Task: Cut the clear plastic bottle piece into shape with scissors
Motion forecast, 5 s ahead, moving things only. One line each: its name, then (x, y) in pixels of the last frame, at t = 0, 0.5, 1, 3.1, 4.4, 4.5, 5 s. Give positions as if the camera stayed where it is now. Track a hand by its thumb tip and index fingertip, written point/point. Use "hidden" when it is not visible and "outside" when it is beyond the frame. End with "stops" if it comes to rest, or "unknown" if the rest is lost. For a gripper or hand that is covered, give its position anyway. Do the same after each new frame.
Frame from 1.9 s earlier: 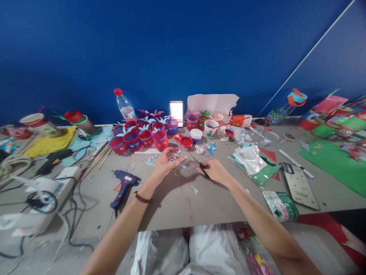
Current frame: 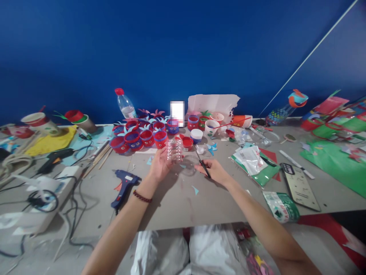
clear plastic bottle piece: (175, 150) (178, 151) (180, 153) hidden (183, 158) stops
left hand: (167, 145)/(177, 146) (180, 157)/(177, 145) (181, 157)/(180, 147) unknown

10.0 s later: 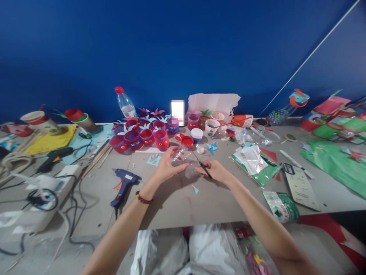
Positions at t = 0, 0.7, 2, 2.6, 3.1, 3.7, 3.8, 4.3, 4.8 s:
left hand: (189, 164)/(180, 151) (189, 168)/(180, 152) (180, 154)/(179, 147) (182, 157)/(178, 145) (183, 157)/(177, 145) (186, 161)/(177, 146) stops

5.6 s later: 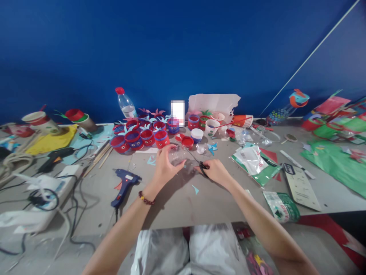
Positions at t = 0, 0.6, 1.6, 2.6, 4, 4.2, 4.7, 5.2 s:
black-handled scissors: (201, 165) (202, 165) (206, 158) (201, 166) (203, 166) (203, 165) (208, 157) (204, 159)
left hand: (183, 160)/(176, 147) (185, 162)/(178, 148) (182, 157)/(178, 146) (189, 166)/(182, 150) (188, 165)/(182, 149) (185, 161)/(181, 148) (168, 146)/(179, 147) (168, 147)/(174, 145)
right hand: (195, 167)/(206, 174) (195, 167)/(207, 175) (197, 162)/(207, 170) (194, 171)/(205, 175) (196, 168)/(210, 174) (195, 167)/(209, 175) (201, 158)/(203, 168) (195, 165)/(198, 167)

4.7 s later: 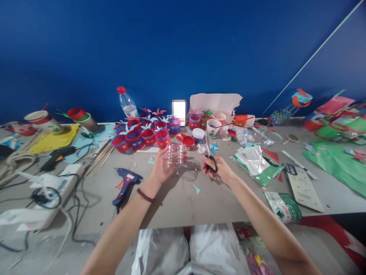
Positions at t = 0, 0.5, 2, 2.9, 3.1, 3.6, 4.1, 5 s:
clear plastic bottle piece: (176, 155) (176, 153) (182, 151) (181, 149) (180, 149) (178, 152) (181, 155) (173, 151)
black-handled scissors: (209, 157) (205, 159) (205, 165) (205, 158) (205, 159) (198, 161) stops
left hand: (169, 146)/(180, 146) (169, 147)/(176, 145) (184, 159)/(179, 145) (179, 153)/(177, 145) (181, 155)/(178, 144) (184, 158)/(177, 145) (187, 159)/(181, 148) (180, 156)/(168, 141)
right hand: (202, 157)/(205, 168) (196, 164)/(199, 166) (196, 169)/(207, 173) (199, 162)/(207, 169) stops

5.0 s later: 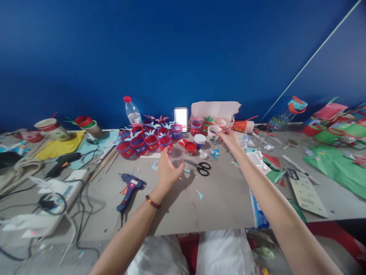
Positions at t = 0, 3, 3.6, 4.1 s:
clear plastic bottle piece: (176, 157) (168, 162) stops
white paper cup of blue paint: hidden (196, 179) (195, 179) (193, 168)
red paintbrush: (225, 130) (202, 153) (203, 153) (198, 147)

